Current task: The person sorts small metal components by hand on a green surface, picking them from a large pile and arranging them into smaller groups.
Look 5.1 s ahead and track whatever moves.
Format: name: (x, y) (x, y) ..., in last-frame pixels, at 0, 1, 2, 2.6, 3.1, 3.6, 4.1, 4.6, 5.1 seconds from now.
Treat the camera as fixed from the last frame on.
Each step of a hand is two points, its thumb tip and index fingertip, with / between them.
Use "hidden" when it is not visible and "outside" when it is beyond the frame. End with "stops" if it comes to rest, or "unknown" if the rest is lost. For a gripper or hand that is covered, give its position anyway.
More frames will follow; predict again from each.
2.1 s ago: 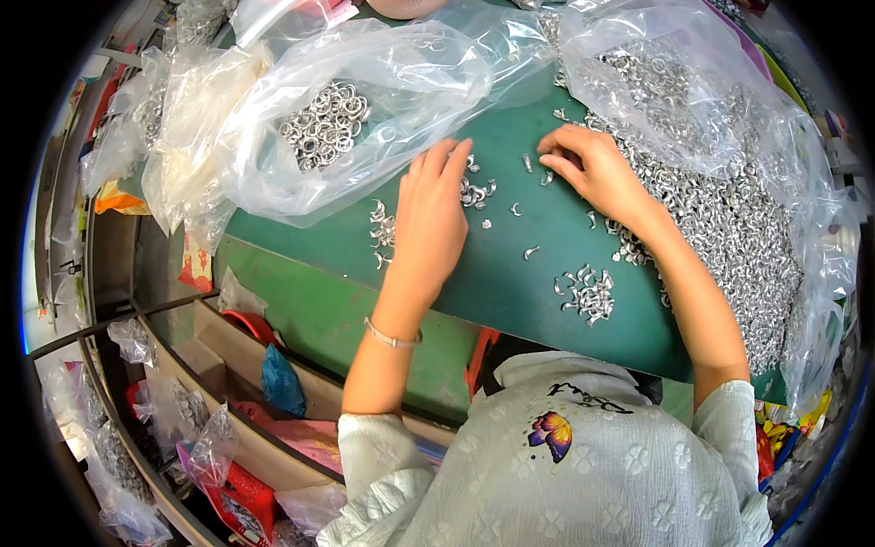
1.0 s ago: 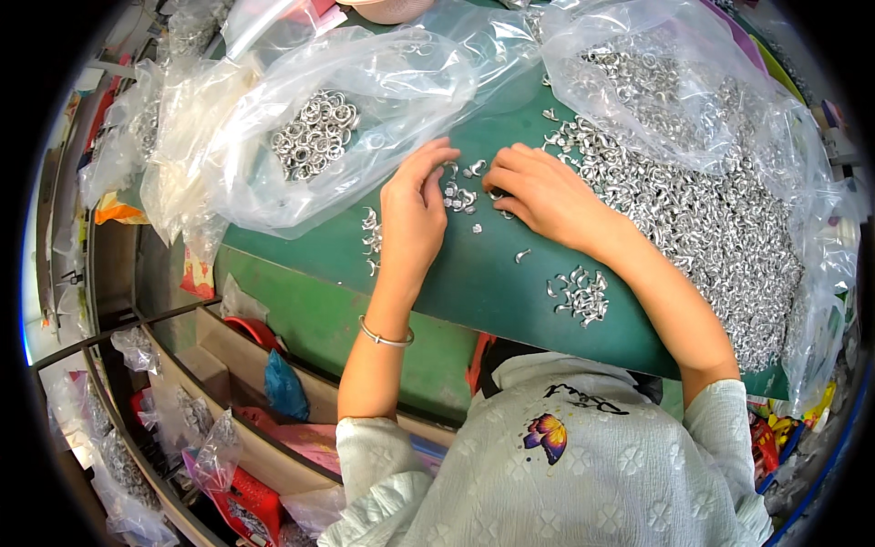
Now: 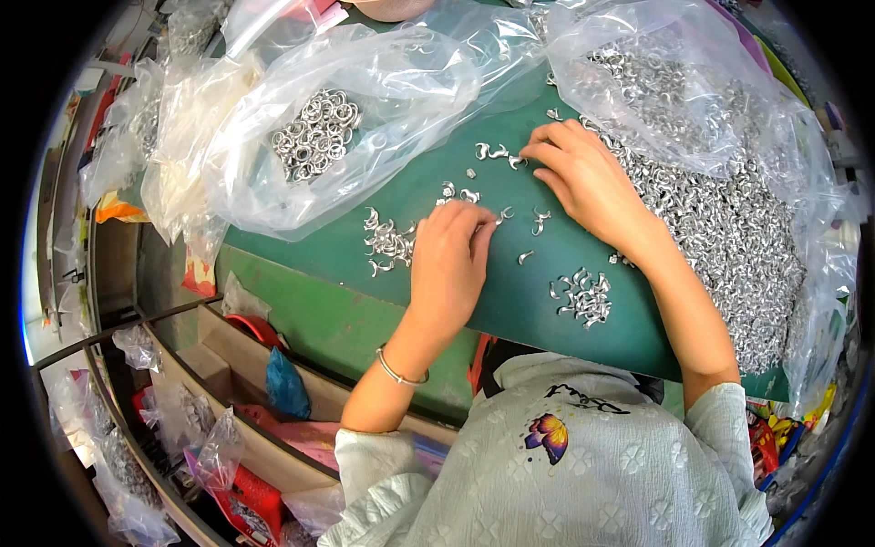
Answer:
curved silver piece: (525, 256) (525, 256) (525, 256) (491, 249) hidden hidden hidden hidden hidden
curved silver piece: hidden hidden (470, 223) (470, 223) (470, 223) (470, 223) (486, 244) (490, 252) hidden
curved silver piece: hidden hidden hidden hidden (507, 210) (509, 210) (509, 210) (509, 210) (707, 318)
left hand: (485, 226)/(485, 220) (499, 232)/(506, 200) (526, 267)/(520, 244) (489, 276)/(489, 252) (438, 258)/(442, 245) (468, 230)/(461, 214) (480, 250)/(482, 233) (478, 257)/(478, 245) (552, 296)/(555, 250)
right hand: (542, 174)/(528, 154) (560, 255)/(550, 240) (496, 210)/(484, 195) (504, 208)/(498, 202) (533, 228)/(520, 214) (540, 219)/(542, 198) (526, 239)/(515, 221) (564, 312)/(550, 290) (585, 313)/(578, 297)

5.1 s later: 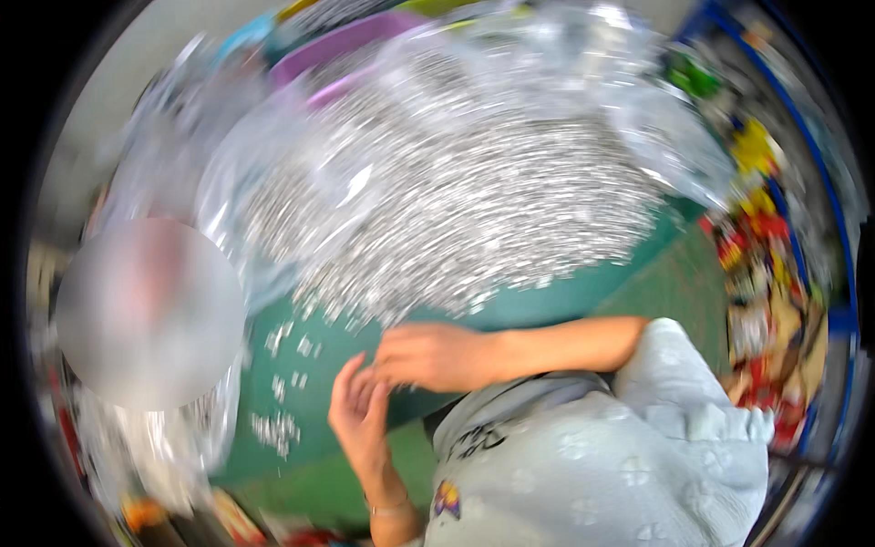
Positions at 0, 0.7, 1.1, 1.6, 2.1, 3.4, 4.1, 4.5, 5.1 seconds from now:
curved silver piece: (548, 264) (709, 195) hidden hidden hidden hidden hidden hidden hidden
left hand: (383, 385)/(360, 356) (381, 360)/(358, 346) (371, 362)/(346, 338) (423, 360)/(396, 331) (373, 333)/(367, 308) (378, 346)/(366, 327) (335, 369)/(319, 352) (343, 368)/(333, 360) (323, 378)/(297, 365)
right hand: (399, 382)/(378, 380) (707, 195)/(711, 193) (727, 197)/(724, 192) (464, 340)/(429, 321) (388, 260)/(367, 246) (370, 310)/(364, 304) (340, 356)/(335, 352) (374, 334)/(373, 330) (366, 370)/(356, 361)

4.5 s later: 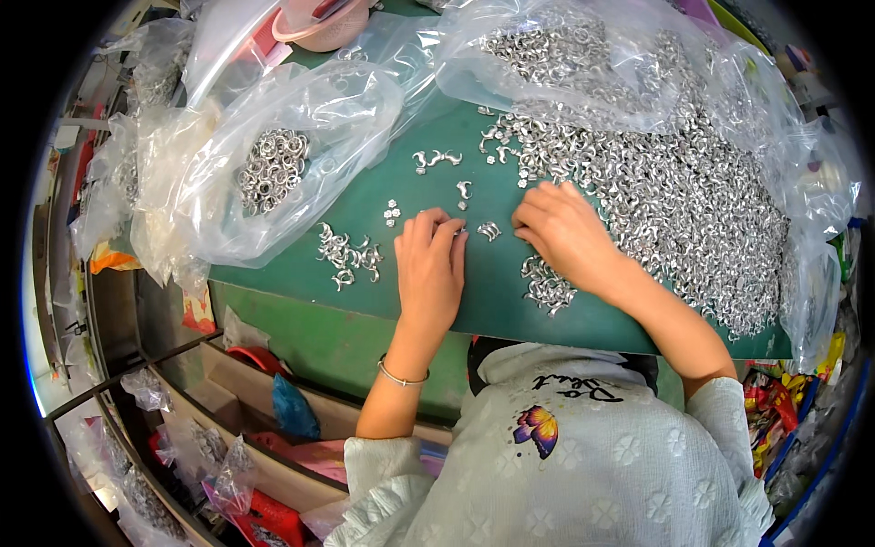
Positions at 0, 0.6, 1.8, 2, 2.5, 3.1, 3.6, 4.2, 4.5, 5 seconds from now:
cluster of silver flower-shaped pieces: (392, 213) (399, 208) (448, 209) stops
left hand: (461, 238)/(459, 223) (434, 234)/(419, 204) (410, 179)/(408, 153) (413, 180)/(414, 160) (416, 204)/(422, 176) (449, 210)/(458, 182) (453, 162)/(459, 142) (447, 206)/(447, 183) (462, 195)/(461, 163) (446, 186)/(445, 160)
right hand: (523, 229)/(525, 225) (487, 257)/(487, 241) (444, 149)/(433, 130) (452, 151)/(441, 124) (506, 175)/(490, 134) (516, 200)/(494, 160) (495, 174)/(490, 149) (527, 197)/(513, 180) (522, 202)/(505, 184) (494, 176)/(492, 159)

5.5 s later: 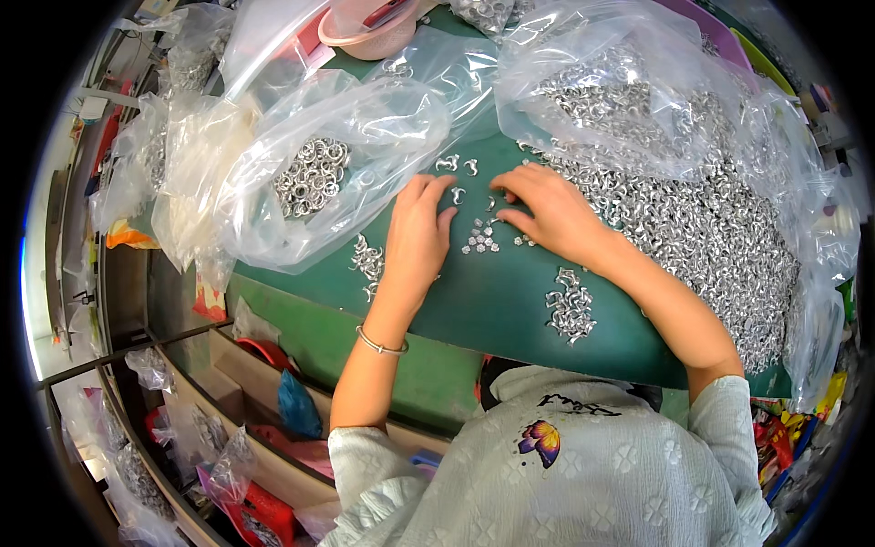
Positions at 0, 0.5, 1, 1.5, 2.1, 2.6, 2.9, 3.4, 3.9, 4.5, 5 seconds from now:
small bunch of curved silver pieces: (368, 263) (368, 263) (368, 263) (368, 263) (368, 263) (368, 263) (368, 263) (368, 263) (368, 263) (390, 275) (386, 273)
left hand: (451, 206)/(452, 184) (434, 225)/(433, 199) (453, 186)/(453, 168) (493, 239)/(492, 217) (487, 196)/(486, 186) (521, 261)/(523, 252) (518, 260)/(523, 246) (481, 223)/(480, 214) (421, 241)/(415, 235) (395, 267)/(377, 247) (419, 269)/(397, 257)
right hand: (498, 218)/(499, 204) (496, 210)/(492, 198) (500, 192)/(500, 185) (534, 195)/(530, 176) (512, 192)/(514, 187) (551, 246)/(553, 242) (574, 258)/(573, 253) (580, 213)/(571, 180) (594, 244)/(580, 214) (426, 258)/(417, 247) (426, 239)/(424, 231)

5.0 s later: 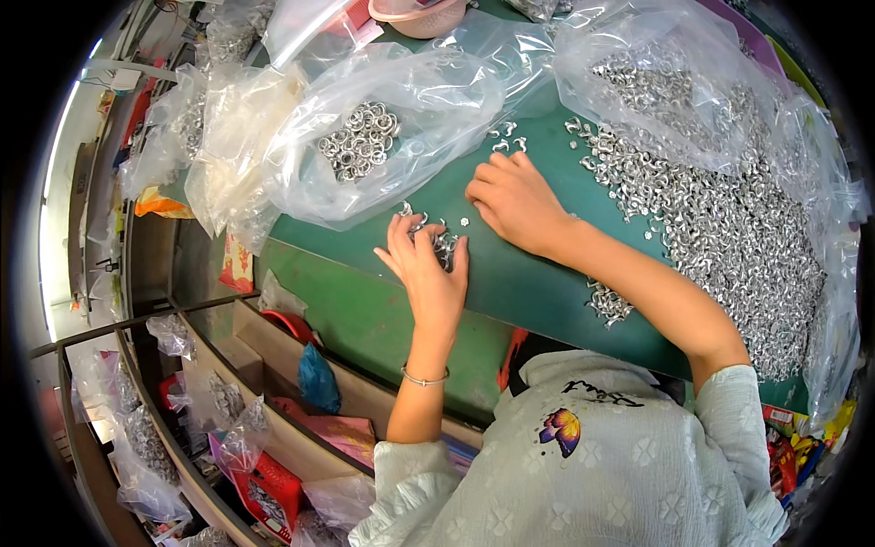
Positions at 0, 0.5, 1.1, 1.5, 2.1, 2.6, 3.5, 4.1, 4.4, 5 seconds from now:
small bunch of curved silver pieces: (432, 239) (417, 225) (409, 230) stops
cluster of silver flower-shaped pieces: hidden (548, 219) (557, 224) stops
left hand: (461, 242)/(441, 228) (428, 217)/(413, 192) (559, 239)/(578, 207) (558, 253)/(572, 234) (516, 160)/(523, 144) (519, 182)/(524, 162) (531, 185)/(542, 167) (535, 198)/(545, 189) (529, 215)/(541, 204) (531, 179)/(543, 161)
right hand: (472, 212)/(470, 204) (555, 217)/(555, 195) (568, 175)/(566, 131) (594, 156)/(586, 133) (572, 176)/(561, 145) (554, 154)/(541, 132) (562, 165)/(551, 154) (591, 220)/(582, 206) (589, 217)/(581, 204) (607, 182)/(603, 168)

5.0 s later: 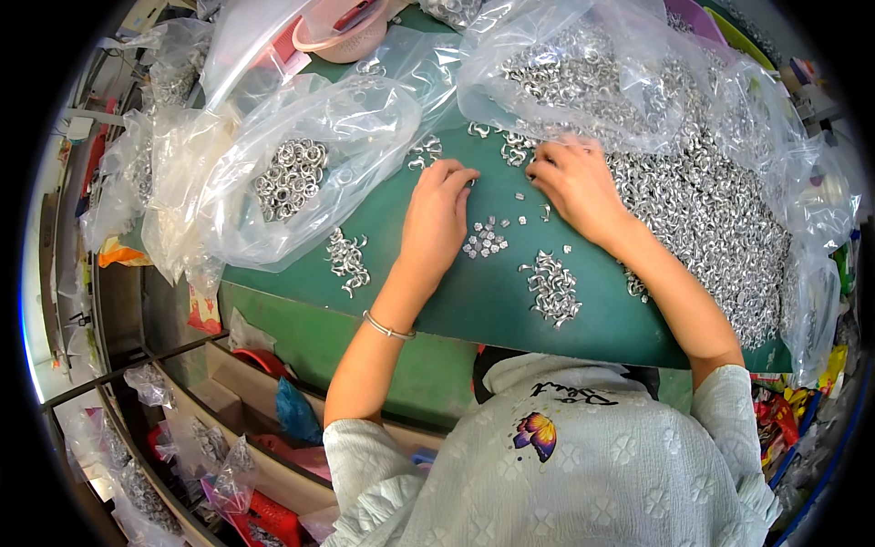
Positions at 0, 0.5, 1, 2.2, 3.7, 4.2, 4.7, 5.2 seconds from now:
left hand: (462, 191)/(472, 171) (462, 205)/(461, 187) (443, 174)/(446, 157) (481, 194)/(490, 179) (514, 245)/(515, 225) (434, 190)/(432, 162) (422, 183)/(418, 160) (426, 179)/(441, 142)
right hand: (541, 182)/(535, 169) (524, 212)/(517, 199) (523, 194)/(508, 170) (536, 208)/(533, 192) (496, 184)/(479, 169) (485, 163)/(475, 143) (475, 173)/(457, 156) (486, 171)/(475, 153)

